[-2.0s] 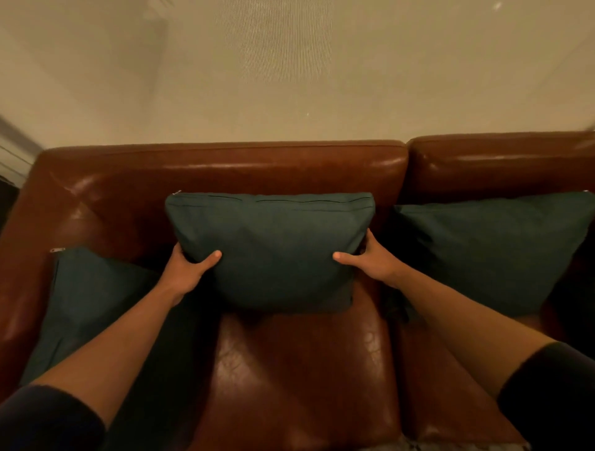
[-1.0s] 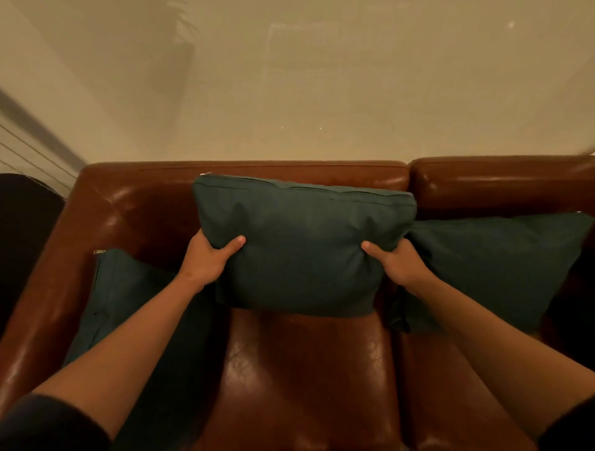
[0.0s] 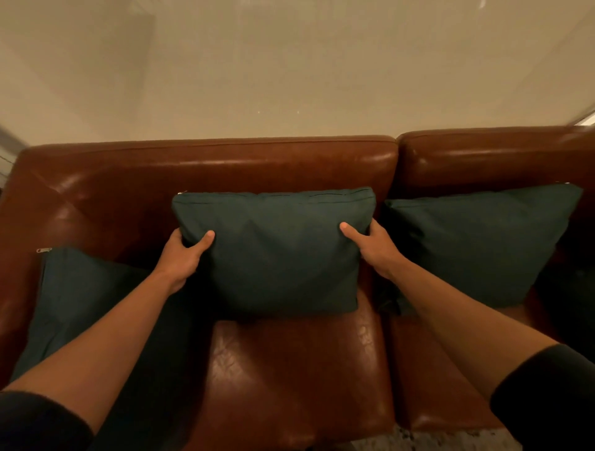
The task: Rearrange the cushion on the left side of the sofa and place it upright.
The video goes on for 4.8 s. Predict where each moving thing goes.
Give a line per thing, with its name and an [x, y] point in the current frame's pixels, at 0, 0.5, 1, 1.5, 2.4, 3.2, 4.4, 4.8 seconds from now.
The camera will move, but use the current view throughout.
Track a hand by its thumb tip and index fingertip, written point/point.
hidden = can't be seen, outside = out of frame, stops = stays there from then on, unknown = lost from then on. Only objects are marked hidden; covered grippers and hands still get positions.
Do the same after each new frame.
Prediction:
left hand: [212, 230]/[197, 224] [244, 204]/[237, 194] [396, 229]/[392, 223] [436, 218]/[403, 214] [459, 218]/[439, 204] [306, 242]/[303, 235] [222, 236]/[211, 225] [228, 237]/[216, 225]
right hand: [339, 221]/[350, 212] [385, 218]/[392, 206] [518, 204]/[529, 189] [561, 206]/[562, 202] [580, 209]/[581, 201] [419, 231]/[431, 198] [334, 232]/[337, 225] [342, 231]/[346, 223]

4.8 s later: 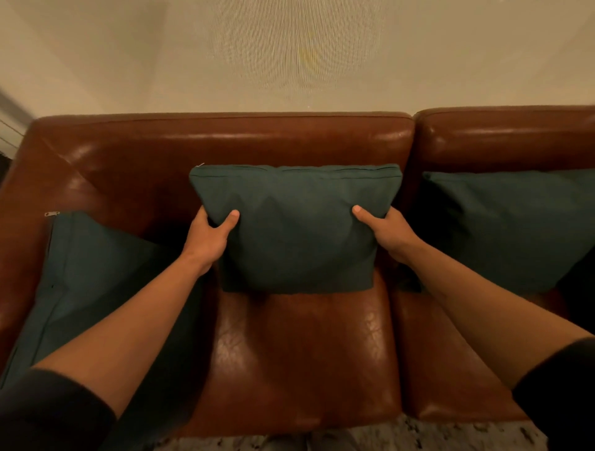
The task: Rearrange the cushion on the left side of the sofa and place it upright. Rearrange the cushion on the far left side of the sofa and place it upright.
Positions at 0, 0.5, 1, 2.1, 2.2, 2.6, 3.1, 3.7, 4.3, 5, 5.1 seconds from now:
dark teal cushion with zipper: [107, 316] [107, 316] [107, 316] [107, 316] [107, 316] [107, 316] [107, 316] [107, 316] [110, 355] [94, 388] [96, 390]
left hand: [237, 210]/[225, 199] [244, 212]/[232, 202] [242, 211]/[232, 199] [234, 209]/[221, 199] [233, 209]/[220, 200] [230, 215]/[220, 202] [185, 266]/[184, 252] [51, 291]/[37, 272] [69, 323]/[60, 293] [6, 353]/[6, 329] [14, 357]/[12, 333]
right hand: [355, 208]/[358, 201] [364, 206]/[367, 202] [369, 205]/[371, 200] [361, 204]/[363, 200] [361, 204]/[362, 200] [364, 210]/[365, 209] [331, 273]/[337, 255] [145, 307]/[164, 285] [100, 355]/[144, 312] [99, 364]/[194, 303] [106, 353]/[190, 308]

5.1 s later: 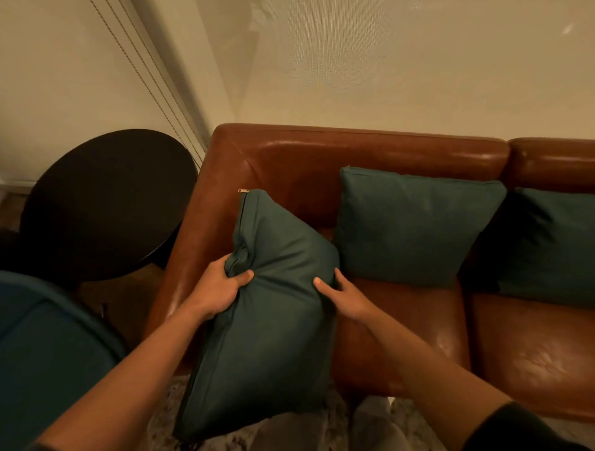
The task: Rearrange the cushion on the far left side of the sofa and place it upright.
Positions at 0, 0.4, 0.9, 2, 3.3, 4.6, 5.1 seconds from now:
dark teal cushion with zipper: [268, 314] [254, 312] [258, 316] [263, 311] [262, 307] stops
left hand: [252, 273]/[253, 258] [250, 283]/[248, 264] [250, 287]/[242, 267] [245, 287]/[236, 256] [248, 280]/[239, 255] [336, 211]/[323, 202] [373, 188]/[357, 190]
right hand: [311, 278]/[333, 267] [278, 313]/[295, 297] [281, 304]/[299, 289] [289, 299]/[286, 312] [287, 292]/[292, 283] [475, 211]/[496, 210] [479, 193]/[485, 196]

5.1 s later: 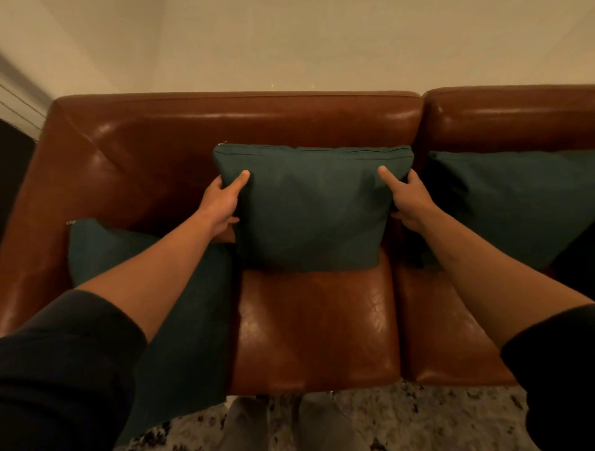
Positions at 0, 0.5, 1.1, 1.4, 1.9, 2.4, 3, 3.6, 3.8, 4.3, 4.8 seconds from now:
dark teal cushion with zipper: [163, 321] [163, 321] [163, 321] [163, 321] [163, 321] [163, 321] [163, 321] [154, 325] [154, 324] [149, 309] [154, 295]
left hand: [248, 171]/[239, 173] [256, 175]/[250, 171] [257, 176]/[249, 171] [258, 180]/[250, 172] [262, 177]/[250, 172] [261, 188]/[244, 181] [192, 251]/[184, 238] [88, 331]/[63, 291] [88, 333]/[77, 295] [80, 318]/[70, 283] [85, 300]/[71, 266]
right hand: [377, 165]/[392, 166] [382, 176]/[399, 165] [386, 178]/[400, 161] [384, 181]/[400, 163] [384, 183]/[395, 166] [439, 172]/[451, 168] [339, 237]/[362, 216] [139, 351]/[170, 312] [122, 359]/[155, 322] [112, 339]/[149, 304] [112, 327]/[149, 290]

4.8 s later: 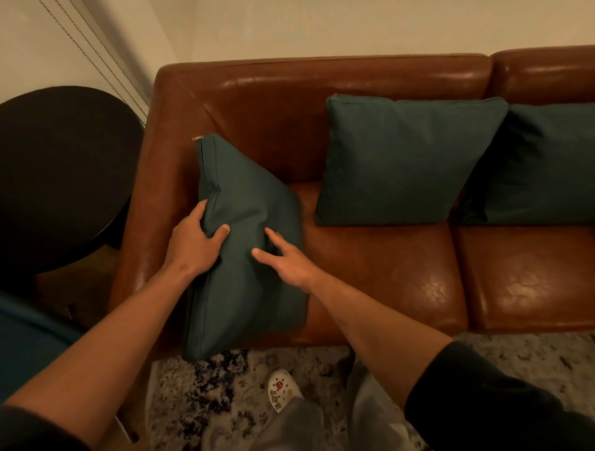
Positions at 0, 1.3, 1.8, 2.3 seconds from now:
left hand: [228, 225]/[210, 198] [224, 228]/[226, 204] [235, 242]/[212, 209] [239, 240]/[210, 206]
right hand: [251, 250]/[265, 228] [247, 262]/[262, 235] [249, 266]/[263, 239] [290, 253]/[297, 226]

